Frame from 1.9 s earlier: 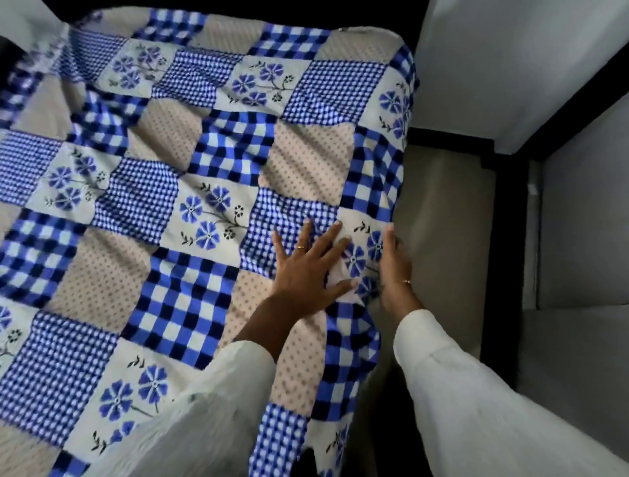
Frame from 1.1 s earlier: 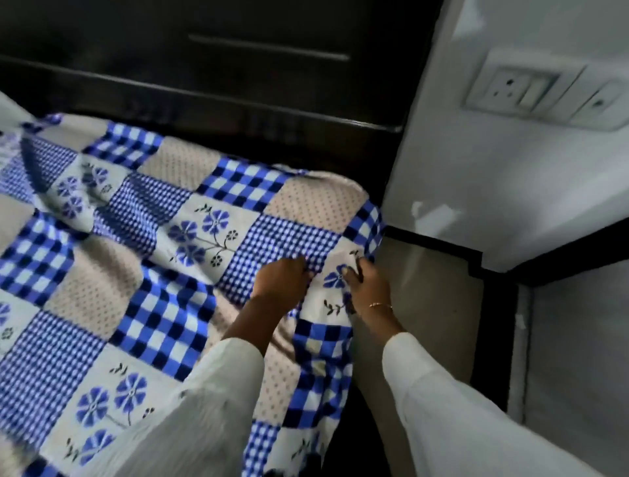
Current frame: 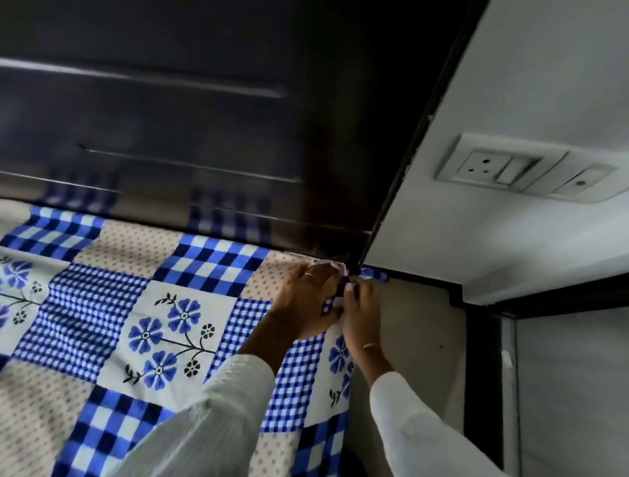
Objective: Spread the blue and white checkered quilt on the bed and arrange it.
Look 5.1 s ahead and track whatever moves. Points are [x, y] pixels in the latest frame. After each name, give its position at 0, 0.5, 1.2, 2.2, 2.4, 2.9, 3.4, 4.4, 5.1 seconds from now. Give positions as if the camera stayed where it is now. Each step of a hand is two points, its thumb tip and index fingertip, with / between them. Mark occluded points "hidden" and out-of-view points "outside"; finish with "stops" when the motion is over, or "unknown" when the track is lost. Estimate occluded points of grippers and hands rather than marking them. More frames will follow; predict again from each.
blue and white checkered quilt: [162, 339] [174, 325] [153, 348] outside outside outside outside outside outside
left hand: [340, 308]/[335, 287] [354, 284]/[335, 275] [353, 309]/[350, 291] [137, 318]/[136, 293] [28, 323]/[38, 314] outside outside outside outside
right hand: [346, 278]/[342, 279] [346, 279]/[337, 284] [366, 287]/[361, 291] [142, 298]/[161, 269] [67, 325]/[78, 308] [8, 287]/[11, 255] outside outside outside

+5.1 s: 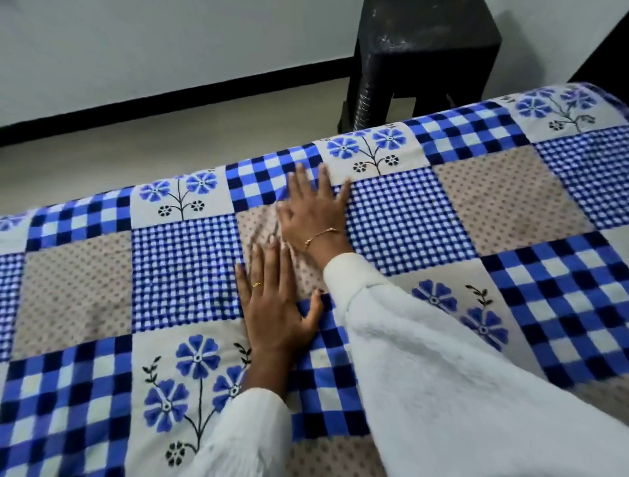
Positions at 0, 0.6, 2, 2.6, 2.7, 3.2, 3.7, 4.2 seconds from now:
blue and white checkered quilt: [324, 285] [226, 302] [340, 463] outside outside outside outside outside
left hand: [315, 289]/[279, 249] [292, 257]/[268, 247] outside/[172, 441] outside outside outside outside unknown
right hand: [283, 198]/[293, 166] [210, 206]/[209, 178] outside outside outside outside outside outside

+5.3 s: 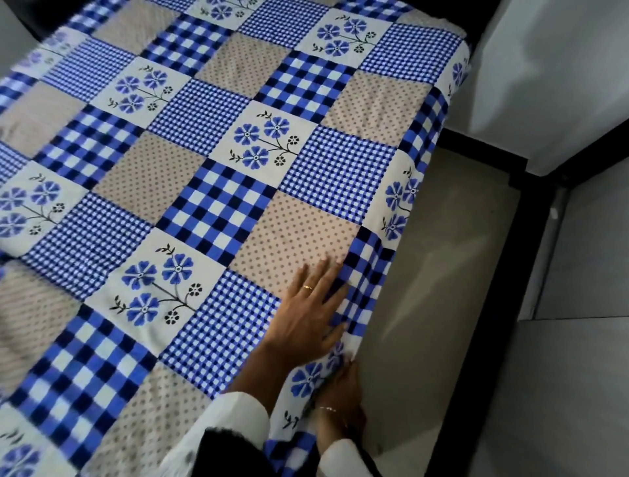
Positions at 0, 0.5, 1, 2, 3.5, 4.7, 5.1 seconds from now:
blue and white checkered quilt: [206, 207] [147, 226] [95, 274] outside outside outside outside
left hand: [348, 322]/[344, 286] [219, 284]/[212, 257] outside outside outside outside unknown

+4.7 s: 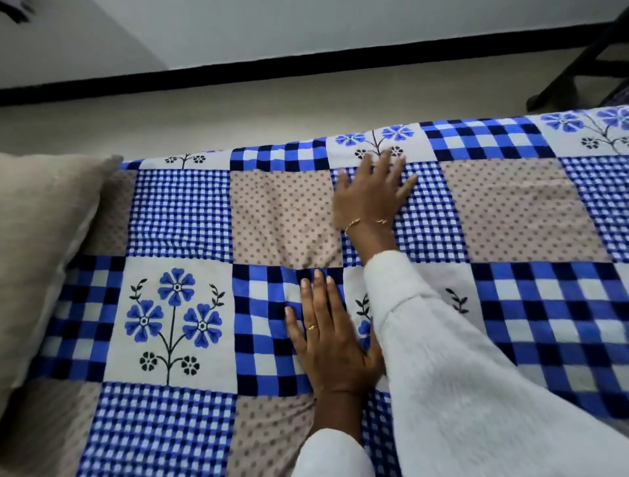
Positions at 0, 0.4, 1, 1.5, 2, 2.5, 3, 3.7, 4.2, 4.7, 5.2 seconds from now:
blue and white checkered quilt: [334, 275] [359, 348] outside outside hidden hidden hidden hidden hidden hidden hidden
right hand: [346, 168]/[372, 149] [192, 253]/[194, 234] [193, 403]/[190, 359] outside outside outside outside outside outside outside outside

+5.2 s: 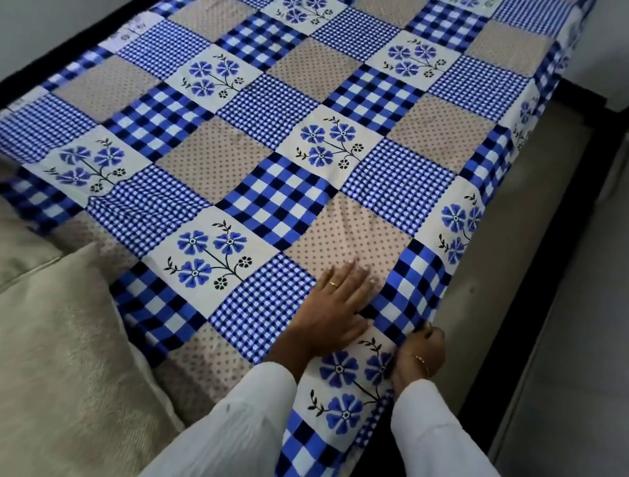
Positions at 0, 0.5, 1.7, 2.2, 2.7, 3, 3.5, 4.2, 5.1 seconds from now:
blue and white checkered quilt: [285, 187] [268, 164] [89, 106] [89, 106] [89, 106] [89, 106] [17, 234] [74, 227] [133, 214]
beige square pillow: [20, 246] [20, 246] [20, 246] outside [172, 99] [193, 93] stops
left hand: [372, 311]/[368, 282] [228, 257]/[202, 233] unknown
right hand: [430, 329]/[420, 330] [287, 247]/[285, 227] [29, 233]/[26, 229] outside [163, 97]/[171, 105] [133, 195]/[136, 206] outside outside outside

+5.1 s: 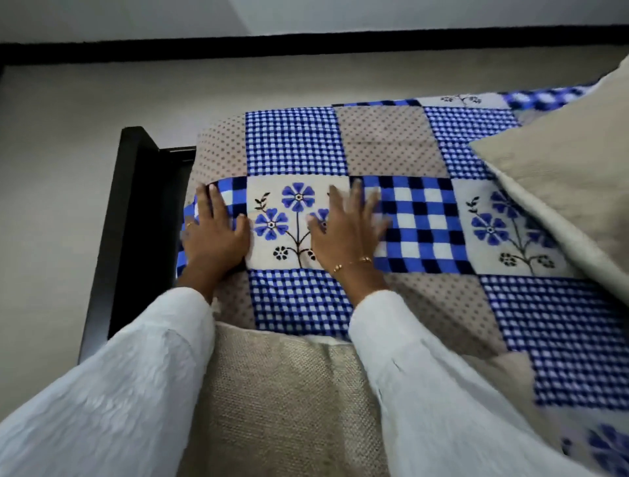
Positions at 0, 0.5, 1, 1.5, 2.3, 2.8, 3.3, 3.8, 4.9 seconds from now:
blue and white checkered quilt: [393, 226] [553, 295] [553, 295] [553, 295] [553, 295] [553, 295] [553, 295] [429, 394] [441, 394]
beige square pillow: [580, 172] [580, 172] [606, 191] [384, 108] [299, 192] stops
beige square pillow: [295, 408] [295, 408] [295, 408] [295, 408] outside outside outside outside outside
left hand: [241, 215]/[207, 187] [399, 234]/[387, 228] [597, 211]/[601, 213] [391, 213]/[402, 195] outside outside outside outside [183, 471]/[189, 454]
right hand: [315, 213]/[335, 182] [444, 243]/[429, 240] outside/[598, 240] [433, 204]/[432, 181] outside outside outside outside outside

